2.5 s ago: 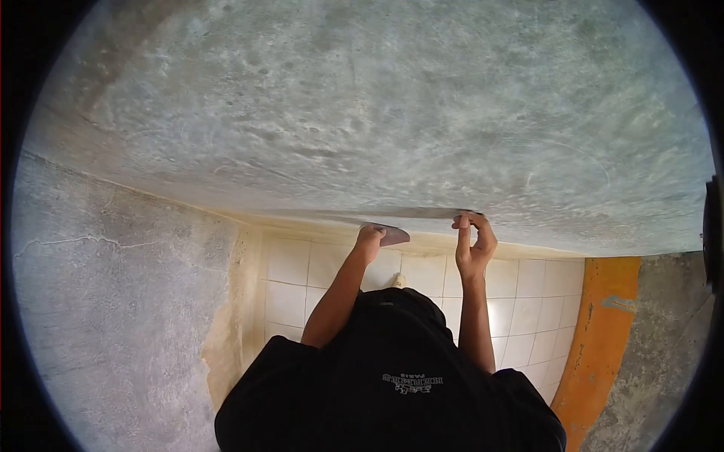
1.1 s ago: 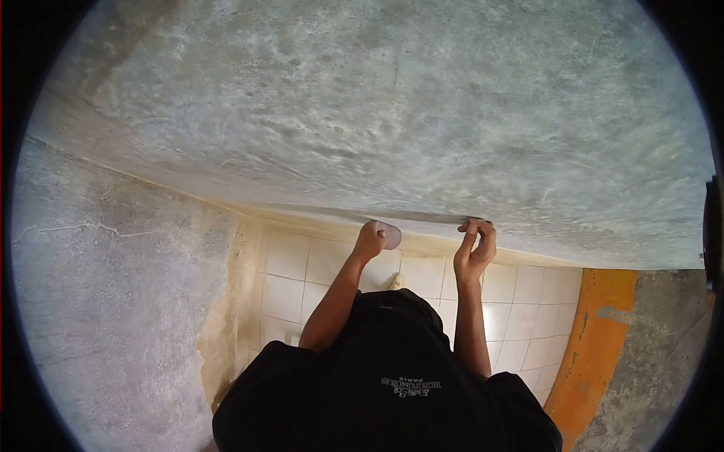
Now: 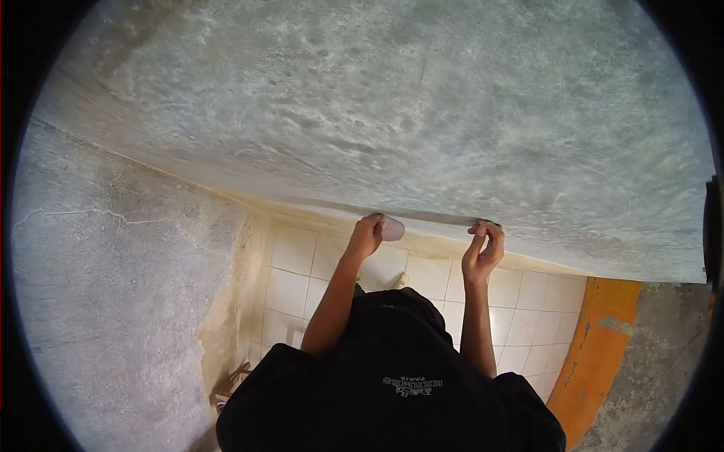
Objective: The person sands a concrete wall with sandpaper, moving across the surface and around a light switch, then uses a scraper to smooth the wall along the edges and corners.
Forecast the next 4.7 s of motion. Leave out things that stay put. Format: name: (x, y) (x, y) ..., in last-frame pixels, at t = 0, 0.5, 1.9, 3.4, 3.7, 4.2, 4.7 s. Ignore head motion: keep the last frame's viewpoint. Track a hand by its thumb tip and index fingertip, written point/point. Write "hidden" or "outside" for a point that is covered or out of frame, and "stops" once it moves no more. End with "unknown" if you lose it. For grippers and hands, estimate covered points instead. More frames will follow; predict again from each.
brown sandpaper sheet: (391, 228) (390, 231) (375, 231) (352, 226) (350, 225) (356, 226) (356, 228)
left hand: (385, 224)/(384, 223) (382, 225)/(379, 227) (371, 225)/(372, 226) (345, 218)/(342, 223) (340, 217)/(340, 220) (346, 219)/(347, 219) (348, 220)/(348, 220)
right hand: (482, 227)/(480, 225) (482, 227)/(481, 224) (481, 228)/(479, 224) (414, 208)/(497, 195) (401, 196)/(496, 190) (405, 197)/(495, 189) (410, 197)/(496, 189)

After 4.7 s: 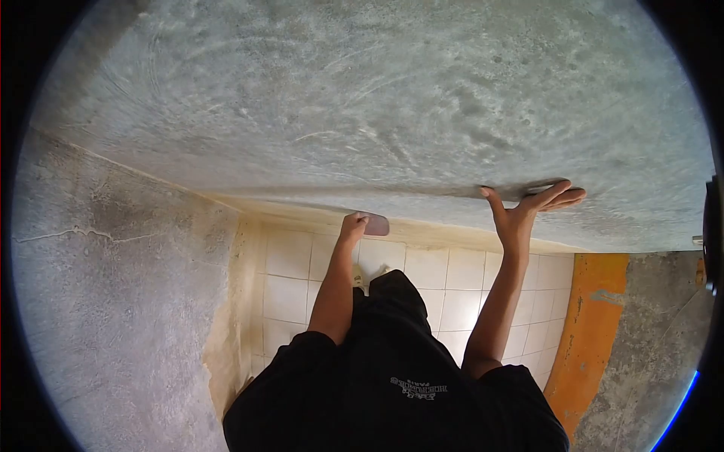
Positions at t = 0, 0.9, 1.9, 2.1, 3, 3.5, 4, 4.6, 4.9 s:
brown sandpaper sheet: (376, 225) (373, 224) (365, 222) (358, 223) (359, 222) (361, 222) (357, 221) stops
left hand: (367, 217)/(366, 217) (366, 216)/(367, 216) (356, 215)/(354, 216) (352, 214)/(352, 215) (353, 216)/(351, 216) (353, 216)/(353, 216) (346, 213)/(344, 214) (343, 212)/(339, 215) (342, 211)/(337, 214)
right hand: (481, 190)/(570, 183) (477, 193)/(569, 184) (480, 192)/(564, 192) (488, 205)/(525, 207) (470, 205)/(474, 201) stops

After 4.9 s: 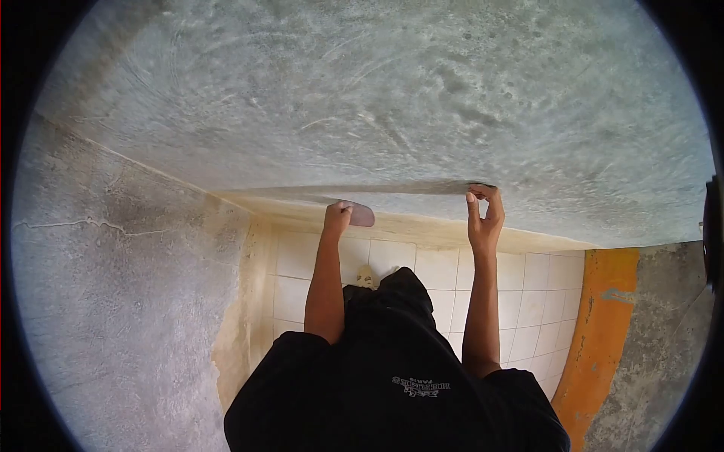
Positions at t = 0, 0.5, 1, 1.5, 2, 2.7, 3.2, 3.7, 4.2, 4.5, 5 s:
brown sandpaper sheet: (361, 215) (362, 214) (355, 214) (361, 214) (358, 214) (367, 219) (380, 220) (380, 220) (385, 219) stops
left hand: (350, 207)/(346, 211) (351, 208)/(348, 210) (345, 206)/(342, 210) (349, 208)/(346, 211) (348, 207)/(344, 210) (358, 211)/(356, 213) (374, 213)/(374, 213) (370, 212)/(369, 214) (377, 212)/(378, 213) stops
right hand: (469, 193)/(474, 188) (469, 192)/(474, 189) (466, 192)/(473, 188) (464, 192)/(472, 188) (465, 192)/(472, 188) (464, 192)/(472, 187) (466, 193)/(473, 188) (463, 193)/(473, 188) (465, 193)/(473, 187) (471, 198)/(477, 189) (515, 200)/(511, 197)

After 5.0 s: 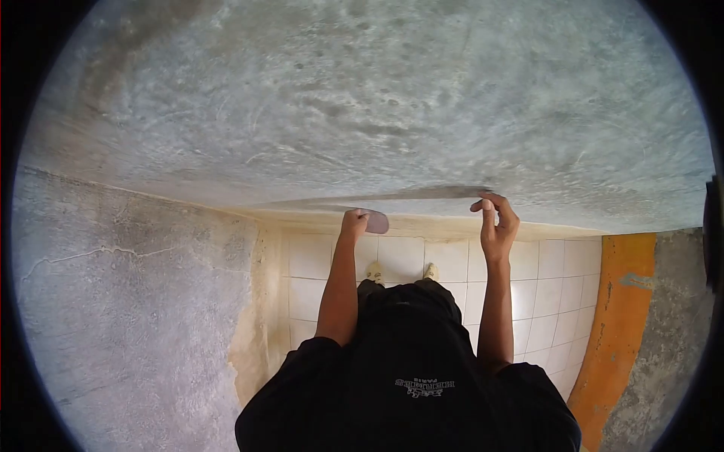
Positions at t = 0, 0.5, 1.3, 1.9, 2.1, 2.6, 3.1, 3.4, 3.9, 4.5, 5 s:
brown sandpaper sheet: (376, 221) (389, 222) (415, 223) (401, 222) (398, 221) (392, 222) (408, 222) (411, 219) (440, 220) (441, 221) (458, 219)
left hand: (368, 214)/(364, 220) (386, 216)/(386, 218) (406, 216)/(406, 218) (391, 214)/(390, 218) (387, 214)/(386, 217) (387, 214)/(387, 215) (399, 218)/(398, 218) (409, 219)/(408, 220) (434, 226)/(439, 220) (439, 219)/(438, 218) (464, 221)/(454, 212)
right hand: (482, 199)/(479, 195) (516, 198)/(511, 196) (538, 205)/(530, 207) (529, 203)/(522, 205) (525, 202)/(519, 204) (523, 201)/(518, 199) (525, 208)/(524, 197) (538, 211)/(535, 201) (551, 216)/(550, 204) (560, 222)/(559, 210) (556, 222)/(555, 211)

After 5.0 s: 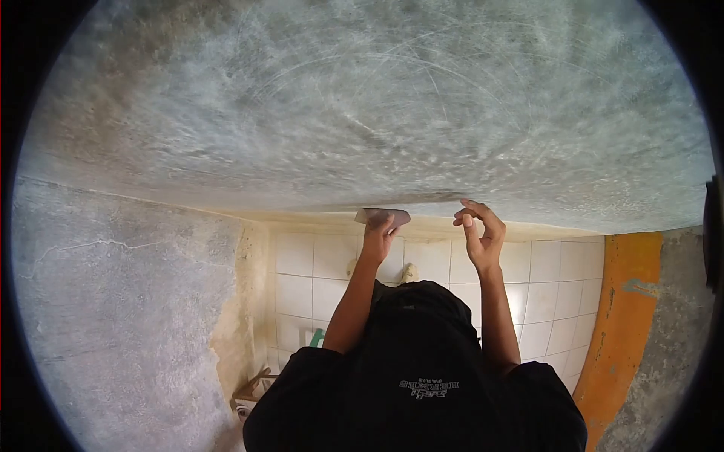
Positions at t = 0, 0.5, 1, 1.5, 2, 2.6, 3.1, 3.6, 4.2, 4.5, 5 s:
brown sandpaper sheet: (385, 216) (384, 220) (369, 219) (362, 220) (352, 220) (354, 221) (350, 220) (342, 219) stops
left hand: (388, 217)/(382, 209) (380, 220)/(375, 213) (367, 216)/(363, 215) (359, 218)/(359, 217) (352, 217)/(353, 214) (349, 216)/(350, 215) (349, 218)/(350, 215) (343, 216)/(344, 214) (341, 215)/(345, 211) (338, 216)/(340, 214) (337, 216)/(339, 212)
right hand: (463, 215)/(463, 202) (454, 218)/(453, 205) (429, 213)/(428, 202) (402, 195)/(401, 185) stops

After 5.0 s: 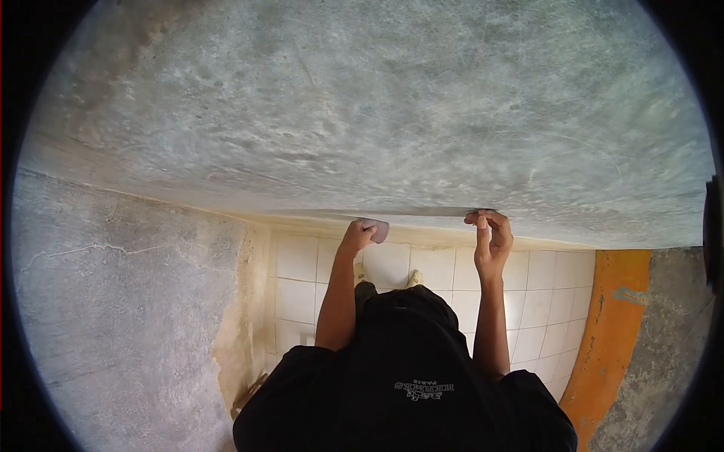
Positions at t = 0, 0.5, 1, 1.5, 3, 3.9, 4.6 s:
brown sandpaper sheet: (377, 231) (375, 228) (354, 223) (346, 222) (366, 216) (342, 218) (372, 218)
left hand: (377, 228)/(376, 223) (373, 225)/(371, 222) (352, 219)/(357, 213) (343, 215)/(347, 209) (351, 210)/(360, 204) (332, 213)/(344, 202) (360, 211)/(370, 200)

